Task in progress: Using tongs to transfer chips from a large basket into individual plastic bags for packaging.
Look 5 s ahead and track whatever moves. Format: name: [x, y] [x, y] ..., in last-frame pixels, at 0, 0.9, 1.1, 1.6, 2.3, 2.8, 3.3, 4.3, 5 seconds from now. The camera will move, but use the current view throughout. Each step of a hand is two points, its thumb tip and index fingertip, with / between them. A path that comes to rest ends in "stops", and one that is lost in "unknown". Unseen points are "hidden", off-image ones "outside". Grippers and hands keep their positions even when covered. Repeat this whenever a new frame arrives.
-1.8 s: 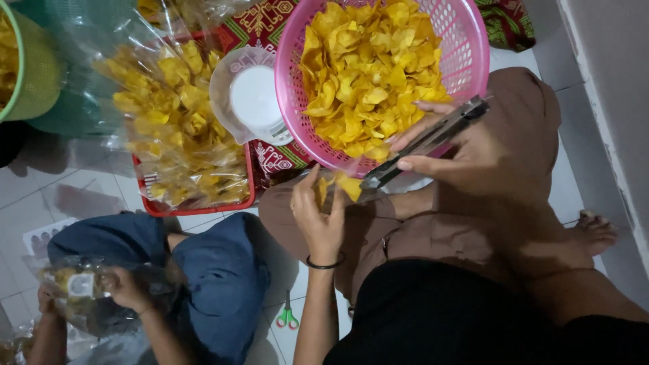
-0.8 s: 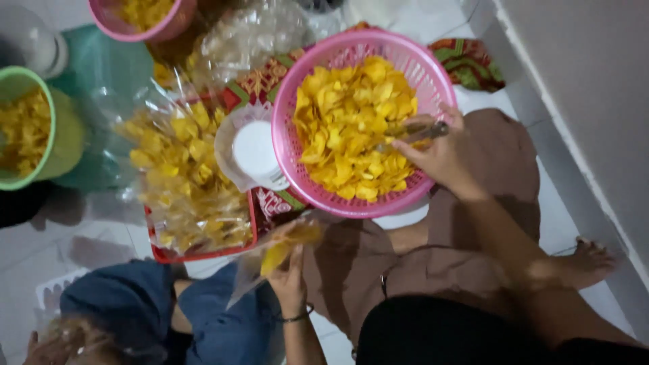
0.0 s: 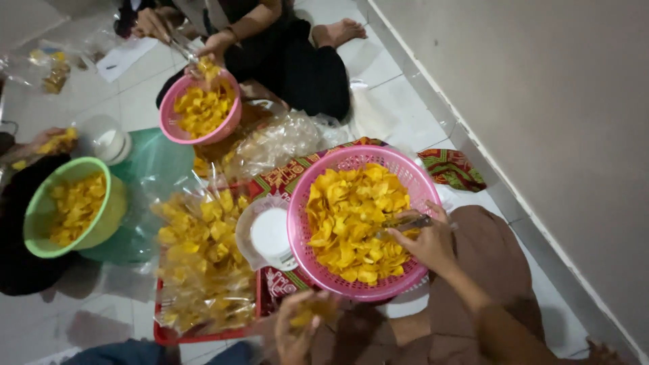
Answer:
metal tongs: [406, 224] [375, 241] [386, 234] [378, 239] [379, 245] [390, 228] [375, 231] [382, 224] [368, 224]
left hand: [321, 320]/[311, 295] [328, 307]/[319, 287] [331, 309]/[322, 291] [328, 311]/[320, 293] [328, 312]/[319, 295] [326, 313]/[318, 296] [328, 315]/[318, 297] stops
right hand: [392, 233]/[399, 220] [361, 252]/[364, 222] [374, 237]/[376, 215] [368, 252]/[368, 231] [366, 250]/[367, 228] [374, 233]/[370, 224] [366, 247]/[369, 232] [367, 238]/[373, 214] [350, 243]/[366, 236]

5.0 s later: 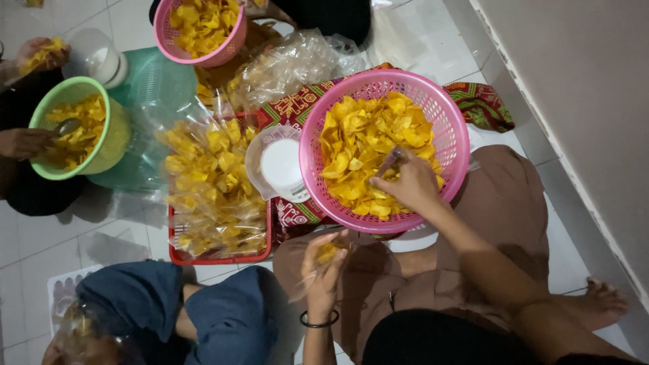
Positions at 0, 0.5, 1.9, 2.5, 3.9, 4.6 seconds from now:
metal tongs: [390, 162] [387, 172] [387, 175] [413, 157] [404, 170] [449, 152]
small clear plastic bag of chips: [326, 254] [327, 253] [318, 261] [322, 262] [326, 255] [339, 246]
right hand: [370, 181]/[387, 175] [379, 190]/[382, 160] [377, 189]/[377, 159] [397, 174]/[397, 159] [395, 197]/[401, 181] [412, 176]/[417, 153]

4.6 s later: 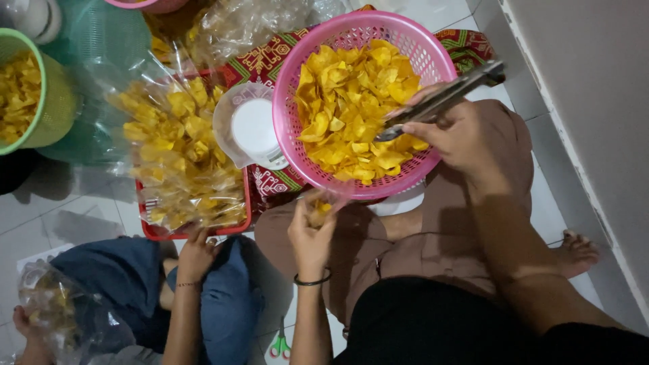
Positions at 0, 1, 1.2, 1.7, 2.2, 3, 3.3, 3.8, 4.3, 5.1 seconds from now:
metal tongs: [441, 100] [407, 203] [426, 196] [418, 110] [405, 116] [407, 120] [407, 119] [407, 118] [391, 124] [392, 121]
small clear plastic bag of chips: [321, 210] [337, 208] [340, 209] [317, 223] [316, 217] [317, 227] [310, 230] [316, 224] [315, 212] [318, 215]
yellow chip: hidden [349, 208] [336, 208] hidden hidden hidden hidden hidden hidden hidden
left hand: [337, 213]/[322, 196] [344, 212]/[331, 193] [343, 218]/[331, 193] [342, 224]/[323, 213] [329, 223]/[319, 196] [308, 238]/[308, 202] [263, 246]/[304, 196] [292, 229]/[310, 205] [325, 232]/[296, 185] [334, 231]/[321, 194]
right hand: [398, 130]/[405, 103] [380, 226]/[369, 204] [395, 229]/[383, 196] [389, 124]/[394, 93] [383, 132]/[393, 101] [386, 134]/[394, 101] [387, 134]/[396, 101] [386, 134]/[395, 101] [383, 144]/[391, 102] [379, 143]/[389, 96]

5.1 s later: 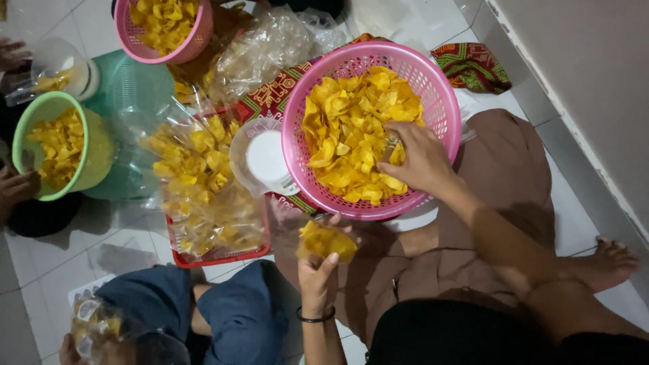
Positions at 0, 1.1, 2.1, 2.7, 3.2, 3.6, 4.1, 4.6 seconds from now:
metal tongs: [391, 145] [399, 152] [381, 155] [372, 163] [410, 141] [438, 112] [428, 109] [431, 104]
right hand: [381, 166]/[386, 122] [382, 166]/[381, 121] [378, 177]/[389, 173] [385, 182]/[380, 150] [385, 160]/[385, 120] [407, 130]/[418, 100] [408, 130]/[412, 102] [412, 116]/[412, 104]

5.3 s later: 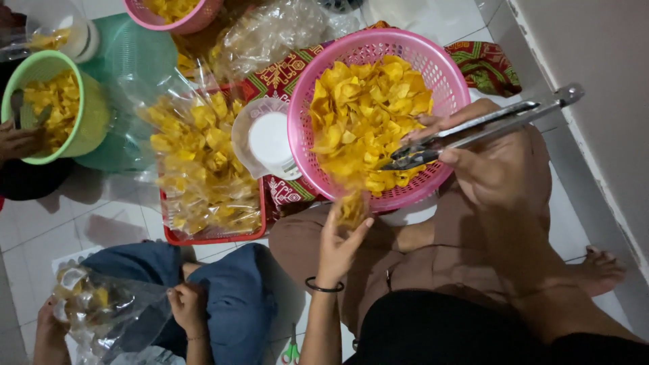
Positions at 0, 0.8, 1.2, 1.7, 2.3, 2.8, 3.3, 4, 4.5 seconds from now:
metal tongs: [482, 130] [488, 112] [452, 123] [421, 98] [474, 88] [482, 90] [424, 109] [442, 93] [489, 121]
small clear plastic bag of chips: [350, 201] [344, 206] [329, 205] [327, 216] [348, 204] [351, 204] [344, 212] [346, 212] [360, 207]
left hand: [370, 223]/[354, 194] [362, 229]/[351, 200] [343, 216]/[327, 196] [345, 229]/[330, 208] [360, 226]/[345, 200] [363, 231]/[350, 202] [360, 232]/[343, 206] [360, 233]/[345, 209] [366, 237]/[355, 211]
right hand: [438, 156]/[446, 129] [438, 131]/[455, 94] [416, 136]/[431, 120] [395, 119]/[404, 113] [418, 105]/[431, 81] [434, 106]/[447, 77] [395, 134]/[405, 128] [404, 110]/[411, 95] [447, 162]/[449, 128]

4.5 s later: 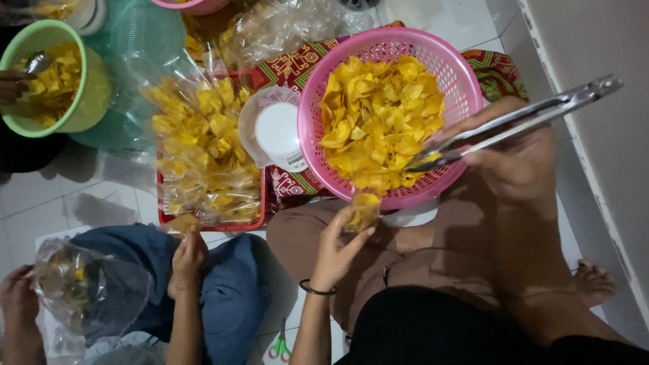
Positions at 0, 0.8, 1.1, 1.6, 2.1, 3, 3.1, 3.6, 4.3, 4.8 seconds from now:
metal tongs: [512, 124] [526, 107] [474, 121] [475, 126] [411, 221] hidden hidden hidden [452, 220] [519, 185]
small clear plastic bag of chips: [364, 204] [345, 222] [328, 212] [365, 214] [309, 220] [321, 219] [322, 220] [324, 219] [316, 211] [362, 218]
yellow chip: hidden hidden [285, 207] [413, 214] [413, 214] [413, 214] [413, 214] [405, 220] [386, 234] [388, 206]
left hand: [369, 234]/[359, 207] [370, 251]/[368, 213] [354, 227]/[343, 195] [367, 240]/[364, 207] [339, 227]/[317, 206] [343, 228]/[323, 206] [343, 229]/[324, 208] [345, 230]/[325, 205] [339, 227]/[321, 207] [359, 242]/[355, 215]
right hand: [465, 162]/[470, 128] [474, 134]/[508, 82] [446, 140]/[458, 111] [442, 139]/[460, 109] [406, 262]/[403, 232] [406, 201]/[412, 191] [406, 201]/[411, 192] [401, 212]/[403, 198] [423, 249]/[421, 231] [459, 218]/[477, 180]

